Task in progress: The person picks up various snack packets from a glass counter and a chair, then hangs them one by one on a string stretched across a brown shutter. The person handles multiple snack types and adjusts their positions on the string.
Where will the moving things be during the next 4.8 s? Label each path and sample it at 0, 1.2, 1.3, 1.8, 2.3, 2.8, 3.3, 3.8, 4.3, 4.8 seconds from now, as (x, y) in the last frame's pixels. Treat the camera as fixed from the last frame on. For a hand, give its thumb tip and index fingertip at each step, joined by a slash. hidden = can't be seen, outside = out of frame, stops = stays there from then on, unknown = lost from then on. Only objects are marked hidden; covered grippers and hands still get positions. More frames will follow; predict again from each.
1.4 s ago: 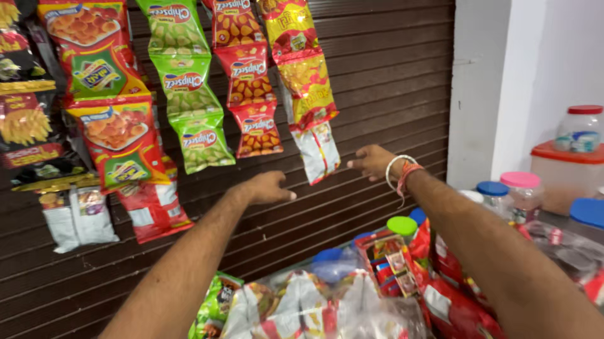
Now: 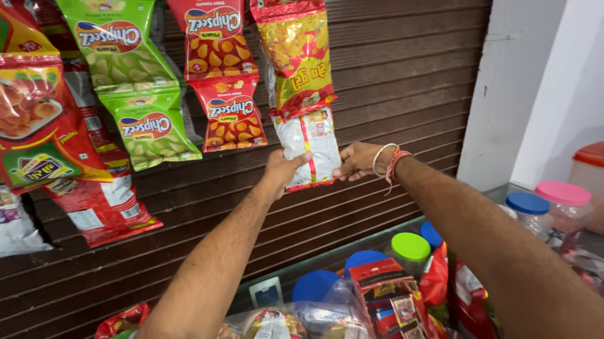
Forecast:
yellow and red snack packet strip: (297, 58) (298, 53) (297, 58) (283, 189) stops
clear plastic bag of snack packets: (293, 325) (293, 325) (293, 325) (293, 325) (293, 325) (293, 325) (293, 325) outside outside outside
left hand: (310, 157)/(310, 153) (309, 191)/(301, 192) (310, 200)/(297, 190) (305, 259)/(299, 222) outside outside outside outside outside outside
right hand: (334, 174)/(333, 172) (350, 190)/(358, 177) (348, 195)/(352, 172) (324, 252)/(321, 207) outside outside outside outside outside outside

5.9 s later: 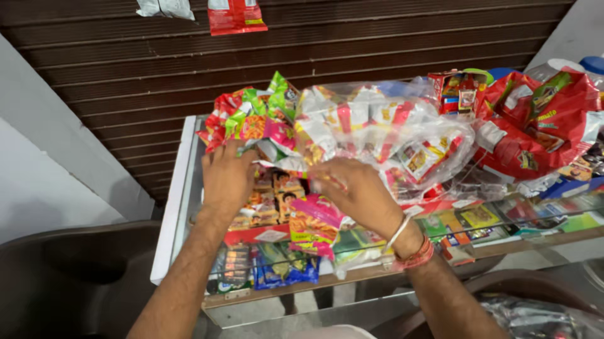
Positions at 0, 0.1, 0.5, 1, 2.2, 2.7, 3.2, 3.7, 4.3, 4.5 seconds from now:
long pink snack packet strip: (288, 179) (286, 173) (255, 170) (147, 210) outside outside outside outside hidden hidden
left hand: (252, 167)/(253, 158) (250, 166)/(251, 155) (206, 138)/(205, 135) (149, 144)/(146, 151) (453, 110)/(457, 87) (377, 189)/(365, 182) (349, 229)/(348, 231) (283, 194)/(284, 199) (473, 189)/(508, 19) (587, 94)/outside
right hand: (320, 185)/(316, 169) (326, 198)/(321, 178) (335, 207)/(337, 178) (258, 250)/(276, 213) (405, 271)/(421, 242) outside outside/(581, 338) (592, 225)/(519, 209) unknown

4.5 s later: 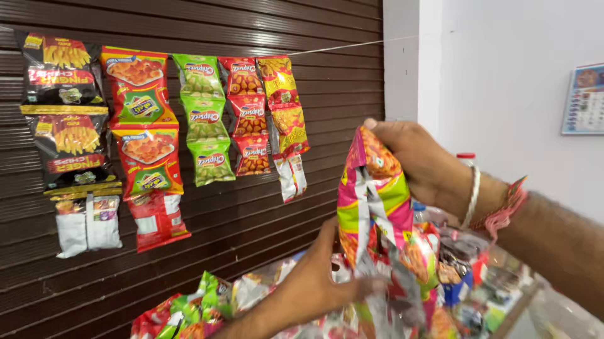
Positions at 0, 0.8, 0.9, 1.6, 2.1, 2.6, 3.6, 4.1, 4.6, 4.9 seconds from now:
long pink snack packet strip: (376, 207) (343, 72) (335, 68) (367, 66) (362, 62) (324, 95) (320, 89) stops
left hand: (374, 284)/(349, 217) (254, 128)/(261, 123) (253, 127)/(260, 122) (263, 115)/(257, 87) (235, 50)/(244, 28) (248, 88)/(237, 71) (273, 104)/(265, 92) (276, 106)/(263, 91) (277, 112)/(265, 96) (277, 113)/(266, 96)
right hand: (368, 122)/(362, 144) (340, 59)/(333, 76) (333, 56)/(327, 71) (320, 62)/(318, 71) (309, 57)/(303, 57) (296, 62)/(293, 62) (306, 65)/(304, 51) (293, 67)/(304, 40) (298, 58)/(299, 52) (301, 70)/(298, 56)

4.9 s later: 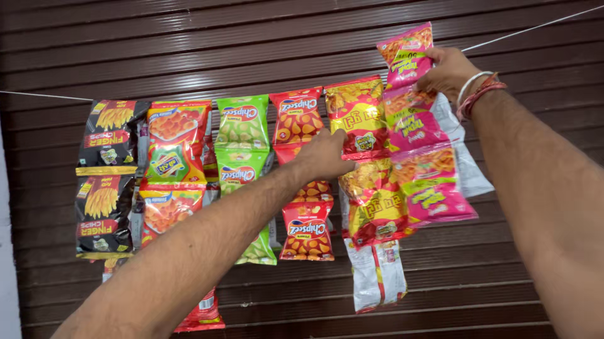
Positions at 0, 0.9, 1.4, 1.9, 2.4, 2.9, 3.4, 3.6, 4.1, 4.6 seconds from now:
yellow and red snack packet strip: (370, 190) (363, 192) (372, 197) (378, 194) (385, 189) (390, 182) (463, 171) (472, 170) (421, 184) (431, 191)
long pink snack packet strip: (417, 127) (419, 130) (477, 155) stops
red Chipsez packet strip: (304, 177) (304, 177) (304, 177) (311, 182) (311, 185) (302, 181) (315, 172) (317, 171) (337, 177) (357, 170)
left hand: (355, 169)/(341, 139) (356, 172)/(342, 144) (358, 173)/(344, 147) (338, 165)/(332, 140) (314, 165)/(304, 131) (306, 150)/(277, 112) (305, 154)/(285, 111) (303, 153)/(289, 112) (320, 150)/(321, 110) (336, 141)/(334, 103)
right hand: (418, 84)/(415, 60) (413, 77)/(407, 62) (478, 109)/(467, 113) (386, 130)/(393, 109) (346, 165)/(349, 141) (389, 135)/(383, 113) (457, 102)/(457, 89) (426, 122)/(425, 112) (412, 148)/(414, 143) (412, 147)/(409, 138)

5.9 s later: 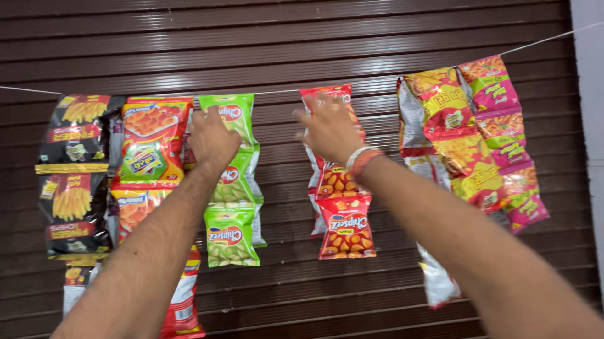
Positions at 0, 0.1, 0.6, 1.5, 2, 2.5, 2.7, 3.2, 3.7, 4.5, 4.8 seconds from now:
yellow and red snack packet strip: (461, 168) (461, 168) (461, 168) (461, 168) (461, 168) (461, 168) (461, 168) (452, 152) (444, 158) (337, 332) (337, 332)
red Chipsez packet strip: (338, 174) (341, 170) (382, 159) (394, 164) (383, 162) (379, 157) (378, 157) (372, 155) stops
green Chipsez packet strip: (231, 179) (231, 178) (229, 177) (233, 176) (275, 164) (324, 160) (321, 161) (316, 157) (318, 164) (312, 162) (312, 162)
left hand: (233, 134)/(218, 109) (232, 139)/(222, 111) (245, 134)/(235, 105) (255, 141)/(228, 107) (278, 133)/(263, 103) (315, 130)/(304, 97) (314, 130)/(301, 101) (299, 135)/(284, 123) (298, 140)/(286, 128) (331, 209)/(334, 178) outside/(319, 300)
right hand: (301, 137)/(300, 113) (292, 145)/(291, 123) (347, 129)/(349, 120) (362, 134)/(375, 90) (362, 139)/(374, 97) (365, 149)/(369, 109) (365, 144)/(382, 102) (389, 126)/(403, 100) (398, 127)/(396, 106) (372, 199)/(362, 166) outside/(332, 299)

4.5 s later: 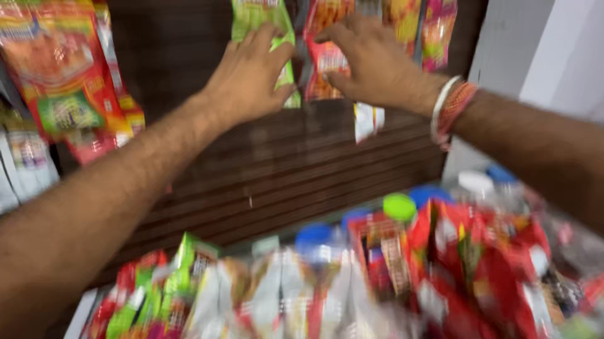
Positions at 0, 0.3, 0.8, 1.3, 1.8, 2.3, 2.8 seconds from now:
clear plastic bag of snack packets: (288, 301) (288, 301) (288, 301) outside outside outside outside
green and black snack packet strip: (170, 292) (170, 292) (170, 292) (170, 292) (170, 292) (178, 295) (200, 295)
left hand: (288, 90)/(291, 54) (288, 210)/(293, 167) outside/(187, 304) outside/(185, 335) outside outside (183, 304)/(186, 298)
right hand: (330, 77)/(322, 39) (318, 201)/(308, 162) outside outside outside outside outside

